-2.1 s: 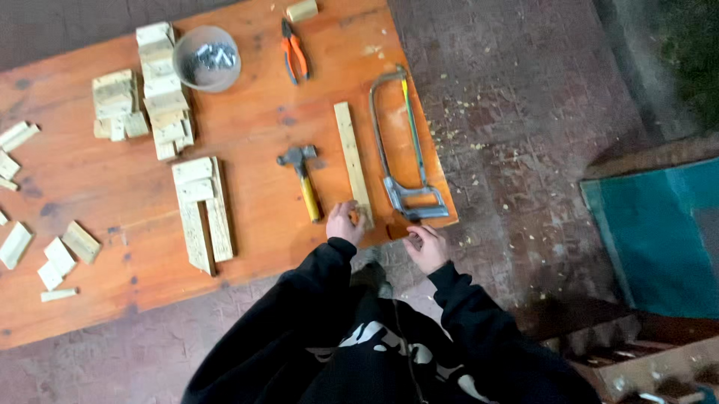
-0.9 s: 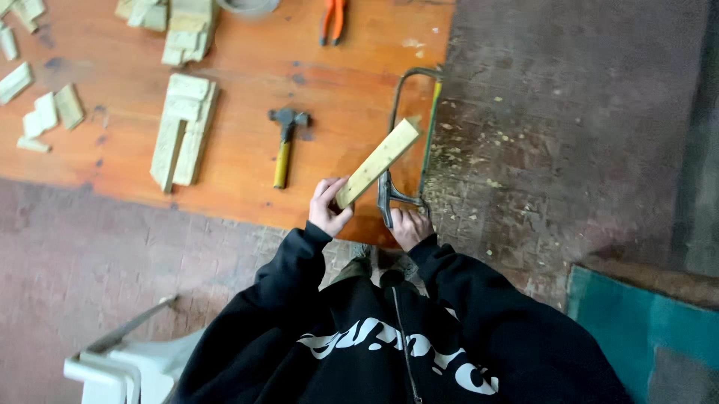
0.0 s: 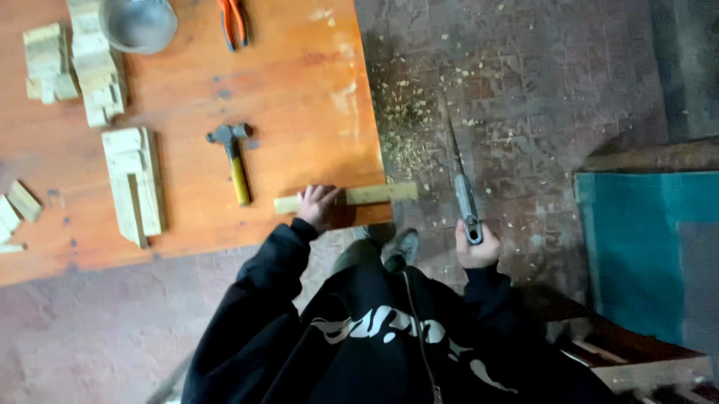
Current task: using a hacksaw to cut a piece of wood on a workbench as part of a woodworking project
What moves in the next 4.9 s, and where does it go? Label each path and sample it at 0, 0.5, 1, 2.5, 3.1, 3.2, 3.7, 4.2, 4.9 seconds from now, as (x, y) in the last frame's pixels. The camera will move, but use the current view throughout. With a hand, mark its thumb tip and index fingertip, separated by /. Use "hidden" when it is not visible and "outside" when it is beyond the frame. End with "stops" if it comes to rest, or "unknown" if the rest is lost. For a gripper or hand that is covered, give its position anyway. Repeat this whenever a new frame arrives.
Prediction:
long pale wooden strip: (346, 198) (328, 204) (319, 207) (321, 202) stops
hacksaw with gray handle: (458, 168) (450, 191) (430, 187) (396, 184) (397, 186) (400, 189) (385, 144) (390, 155) (388, 150)
left hand: (325, 224)/(340, 190) (317, 224)/(321, 195) (383, 203)/(376, 181) (382, 202)/(371, 188) stops
right hand: (462, 222)/(469, 234) (456, 248)/(464, 260) (433, 256)/(434, 258) (401, 241)/(403, 248) (394, 254)/(405, 255) (403, 258)/(409, 262) (385, 192)/(387, 207) (390, 217)/(392, 226) (385, 205)/(389, 211)

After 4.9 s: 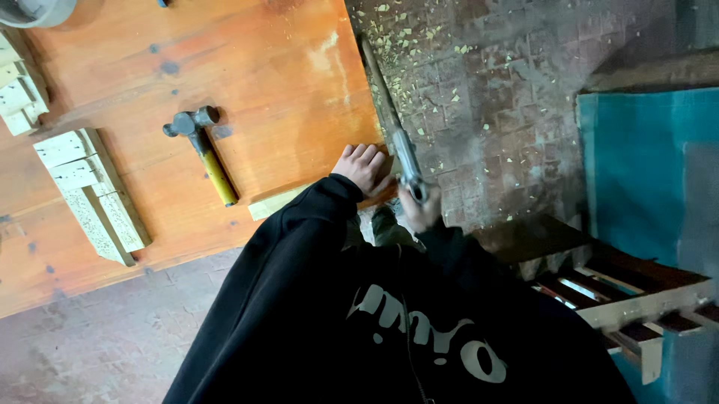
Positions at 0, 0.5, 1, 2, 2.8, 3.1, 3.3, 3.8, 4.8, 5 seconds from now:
hacksaw with gray handle: (394, 121) (425, 176) (399, 116) (424, 173) (426, 174) (393, 119) (407, 147) (394, 115) (405, 136) (423, 192)
right hand: (397, 186)/(402, 193) (431, 253)/(436, 273) (396, 186)/(400, 193) (407, 211)/(411, 215) (434, 243)/(433, 238) (400, 190)/(405, 202) (411, 217)/(414, 227) (395, 182)/(405, 198) (454, 200)/(444, 198) (431, 271)/(440, 276)

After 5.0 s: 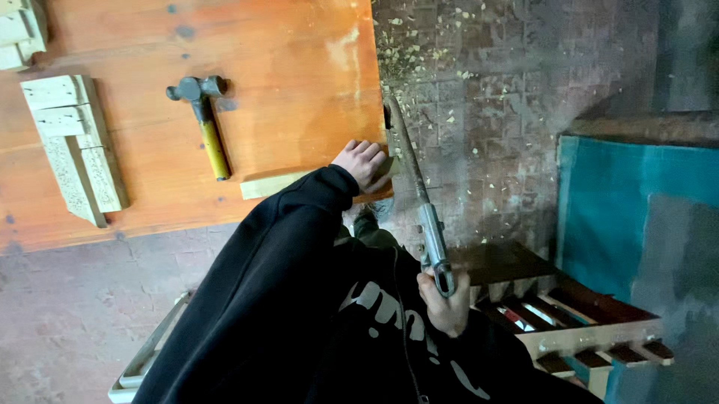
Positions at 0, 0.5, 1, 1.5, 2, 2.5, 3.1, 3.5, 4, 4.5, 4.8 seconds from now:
hacksaw with gray handle: (419, 195) (403, 134) (405, 120) (422, 189) (410, 146) (405, 118) (411, 147) (406, 121) (404, 130) (415, 165) (400, 122)
right hand: (416, 272)/(424, 279) (401, 193)/(400, 205) (398, 181)/(396, 192) (418, 262)/(424, 264) (405, 211)/(410, 225) (405, 184)/(406, 192) (405, 210)/(404, 220) (402, 188)/(403, 193) (398, 195)/(408, 202) (409, 231)/(409, 241) (403, 182)/(404, 195)

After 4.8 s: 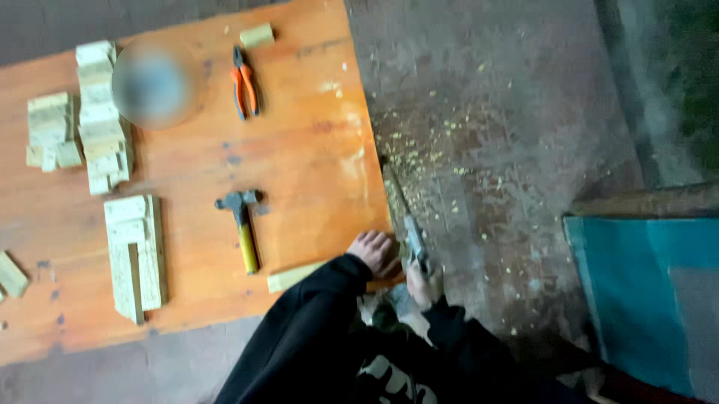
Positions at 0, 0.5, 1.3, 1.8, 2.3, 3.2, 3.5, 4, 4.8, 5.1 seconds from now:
long pale wooden strip: (333, 268) (333, 266) (333, 265) (334, 252) (330, 242) (332, 234) (335, 238) (329, 237) (328, 244) (329, 245)
hacksaw with gray handle: (406, 215) (408, 229) (407, 212) (419, 226) (405, 205) (406, 196) (408, 189) (409, 205) (411, 216) (417, 223)
left hand: (398, 260)/(387, 247) (401, 257)/(387, 244) (397, 257)/(385, 248) (397, 241)/(386, 230) (395, 232)/(384, 222) (397, 236)/(387, 226) (399, 232)/(387, 221) (390, 227)/(379, 219) (390, 234)/(379, 226) (391, 239)/(381, 229)
right hand: (414, 268)/(416, 280) (413, 287)/(416, 291) (403, 255)/(417, 269) (422, 283)/(439, 294) (405, 262)/(421, 267) (430, 247)/(424, 244) (407, 235)/(420, 243) (433, 258)/(431, 266) (414, 276)/(417, 296) (415, 282)/(430, 301)

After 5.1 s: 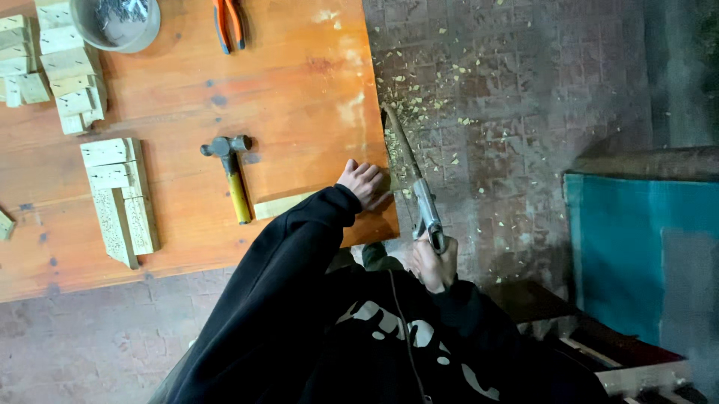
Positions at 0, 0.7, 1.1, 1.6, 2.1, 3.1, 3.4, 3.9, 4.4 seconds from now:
hacksaw with gray handle: (417, 180) (416, 172) (417, 171) (414, 170) (409, 160) (404, 148) (414, 176) (401, 144) (399, 141)
right hand: (410, 240)/(425, 260) (439, 232)/(433, 239) (427, 233)/(434, 240) (415, 202)/(420, 213) (417, 216)/(420, 222) (423, 234)/(422, 235) (413, 246)/(420, 251) (407, 199)/(416, 212) (392, 186)/(405, 196)

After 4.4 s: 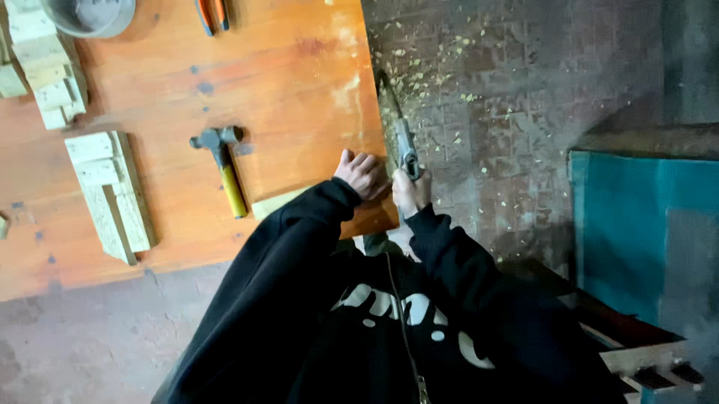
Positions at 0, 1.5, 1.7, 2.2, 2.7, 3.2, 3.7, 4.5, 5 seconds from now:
hacksaw with gray handle: (400, 125) (413, 170) (408, 138) (415, 166) (416, 177) (410, 159) (404, 141) (413, 151) (404, 137)
right hand: (394, 173)/(407, 184) (407, 224)/(417, 244) (400, 191)/(408, 207) (407, 226)/(417, 237) (411, 235)/(414, 251) (406, 212)/(414, 229) (399, 197)/(416, 210) (409, 206)/(417, 222) (401, 189)/(409, 204)

